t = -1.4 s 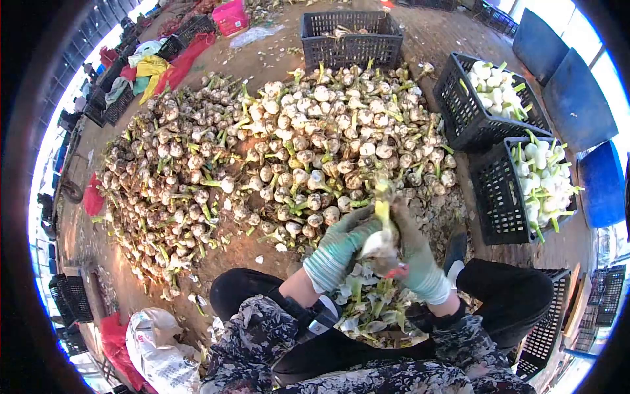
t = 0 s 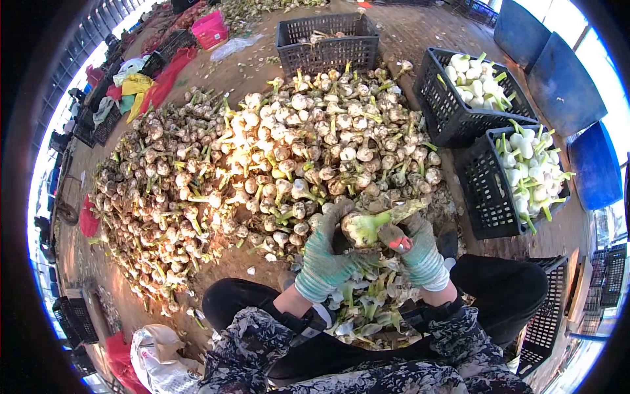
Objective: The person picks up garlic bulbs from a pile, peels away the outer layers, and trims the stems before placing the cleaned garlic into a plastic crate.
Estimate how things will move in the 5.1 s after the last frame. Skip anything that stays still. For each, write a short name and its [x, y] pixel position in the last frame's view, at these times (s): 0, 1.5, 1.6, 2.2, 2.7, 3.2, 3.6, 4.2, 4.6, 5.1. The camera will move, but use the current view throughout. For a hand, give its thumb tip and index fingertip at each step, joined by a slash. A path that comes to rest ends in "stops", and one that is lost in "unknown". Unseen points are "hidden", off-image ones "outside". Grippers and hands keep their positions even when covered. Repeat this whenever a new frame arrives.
small red-handled knife: [399, 242] [389, 272] [405, 250] [395, 249] [390, 238] [367, 256] [393, 255] [371, 254] [377, 247] [410, 199]
garlic bulb with green stem: [361, 229] [363, 244] [361, 246] [363, 236] [359, 228] [337, 228] [330, 226] [345, 218] [371, 217] [402, 166]
left hand: [377, 256]/[348, 204] [374, 270]/[374, 221] [375, 272]/[374, 220] [371, 260]/[356, 203] [368, 253]/[356, 199] [327, 201]/[333, 193] [318, 195]/[331, 190] [324, 185]/[333, 185] [353, 186]/[359, 197] [330, 191]/[331, 185]
right hand: [389, 237]/[388, 213] [397, 249]/[392, 236] [398, 252]/[401, 227] [389, 242]/[389, 223] [383, 233]/[385, 216] [367, 243]/[371, 218] [377, 247]/[383, 205] [373, 237]/[373, 212] [375, 238]/[378, 213] [409, 195]/[413, 178]

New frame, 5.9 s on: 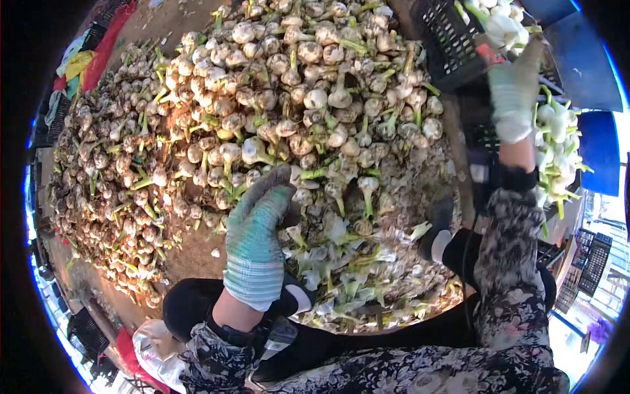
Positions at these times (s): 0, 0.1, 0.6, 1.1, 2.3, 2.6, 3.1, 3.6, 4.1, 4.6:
small red-handled knife: [487, 52] [420, 115] [365, 216] [395, 127] [537, 6] [578, 62] [450, 285] [373, 349] [377, 316] [438, 363]
garlic bulb with green stem: [503, 29] [494, 25] hidden hidden outside [563, 49] hidden hidden hidden hidden
garlic bulb with green stem: [368, 185] [368, 185] [341, 188] [275, 308] [247, 123] [329, 291] [308, 285] [285, 363] [311, 322] [344, 355]
left hand: [280, 192]/[285, 175] [279, 201]/[285, 181] [276, 260]/[281, 232] [256, 310]/[265, 266] [209, 104]/[232, 159] [278, 256]/[308, 300] [324, 330]/[272, 222] [316, 372]/[231, 386] [289, 362]/[287, 288] [335, 379]/[323, 289]
right hand: [474, 47]/[500, 38] [413, 110]/[433, 93] [357, 219]/[363, 183] [389, 138]/[381, 88] outside [578, 62]/[590, 56] [411, 305]/[390, 242] [330, 359]/[332, 301] [365, 308]/[362, 289] [413, 364]/[410, 336]

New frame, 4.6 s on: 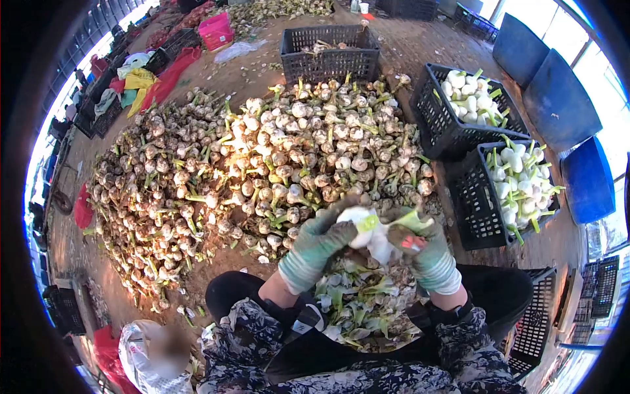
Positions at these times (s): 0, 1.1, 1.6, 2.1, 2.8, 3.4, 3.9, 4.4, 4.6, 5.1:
small red-handled knife: [412, 242] [397, 251] [407, 256] [411, 250] [408, 247] [400, 242] [406, 255] [390, 216] [389, 206] [407, 217]
garlic bulb with green stem: [359, 226] [373, 248] [375, 240] [374, 241] [374, 246] [377, 238] [382, 233] [374, 231] [378, 223] [356, 221]
left hand: [355, 230]/[351, 203] [374, 264]/[374, 223] [370, 253]/[370, 216] [366, 245]/[372, 219] [365, 253]/[372, 222] [364, 242]/[370, 216] [376, 243]/[377, 212] [384, 231]/[375, 206] [356, 205]/[377, 201] [326, 196]/[359, 197]
right hand: [396, 235]/[391, 217] [390, 246]/[395, 236] [399, 245]/[393, 230] [393, 245]/[387, 232] [392, 245]/[388, 236] [398, 237]/[396, 224] [387, 246]/[398, 216] [379, 213]/[380, 204] [390, 200]/[379, 203] [398, 215]/[399, 206]

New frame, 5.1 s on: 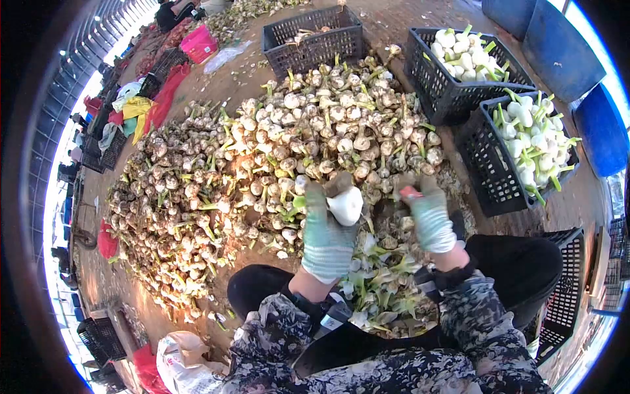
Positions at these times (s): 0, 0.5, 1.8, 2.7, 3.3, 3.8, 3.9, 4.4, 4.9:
small red-handled knife: [408, 192] [400, 214] [400, 255] [408, 184] [361, 232] [384, 205] [385, 208] [379, 221] [380, 227]
garlic bulb with green stem: [345, 205] [345, 222] [340, 219] hidden hidden hidden hidden hidden hidden
left hand: [308, 184]/[345, 179] [322, 193]/[345, 182] [317, 190]/[345, 181] [307, 182]/[310, 178] [361, 206]/[355, 199] [349, 221]/[331, 180] [352, 227]/[329, 178] [333, 202]/[336, 184] [347, 203]/[346, 186]
right hand: [398, 191]/[398, 181] [369, 218]/[364, 200] [390, 253]/[391, 230] [407, 184]/[410, 173] [357, 222]/[337, 167] [363, 228]/[353, 192] [363, 224]/[354, 196] [369, 211]/[369, 198] [364, 224]/[371, 203]

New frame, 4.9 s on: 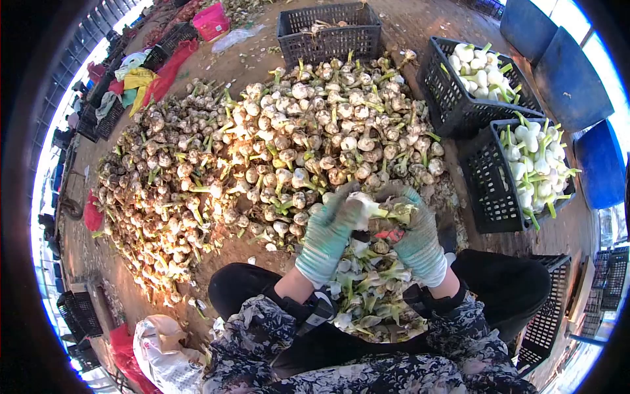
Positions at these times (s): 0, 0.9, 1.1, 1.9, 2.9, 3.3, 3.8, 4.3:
small red-handled knife: [389, 235] [428, 217] [403, 269] [393, 236] [391, 233] [391, 240] [371, 291] [376, 251]
garlic bulb with green stem: [360, 210] [367, 231] [364, 222] [366, 217] [331, 239] [327, 227] [325, 225] [338, 235]
left hand: [358, 207]/[356, 189] [369, 257]/[379, 208] [369, 249]/[362, 186] [374, 236]/[371, 195] [319, 200]/[333, 173] [318, 189]/[329, 180] [313, 189]/[335, 181] [323, 195]/[344, 187]
right hand: [373, 231]/[382, 210] [420, 209]/[412, 196] [397, 271]/[389, 239] [385, 232]/[388, 215] [380, 226]/[375, 210] [376, 246]/[383, 201] [367, 262]/[357, 242] [367, 246]/[361, 217]

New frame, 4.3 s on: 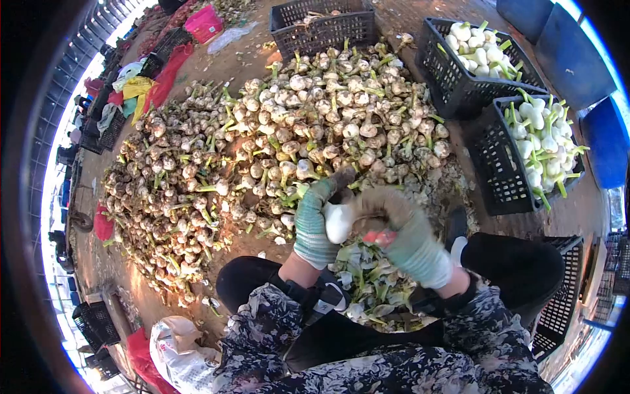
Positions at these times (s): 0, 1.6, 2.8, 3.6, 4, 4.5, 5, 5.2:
small red-handled knife: [378, 237] [403, 213] [413, 211] [393, 224] [403, 215] [411, 225] [437, 208] [433, 194]
garlic bulb with green stem: hidden hidden [380, 197] [368, 208] [371, 210] [371, 199] [370, 217] [375, 224]
left hand: [321, 182]/[343, 174] [352, 191]/[353, 179] [389, 221]/[363, 177] [358, 190]/[363, 177] [375, 205]/[376, 190] [371, 198]/[358, 169] [376, 228]/[375, 190] [376, 244]/[384, 194]
right hand: [369, 232]/[360, 203] [410, 219]/[408, 207] [404, 196]/[405, 176] [390, 213]/[385, 192] [393, 214]/[393, 190] [408, 209]/[404, 190] [415, 208]/[408, 198] [434, 196]/[419, 187]

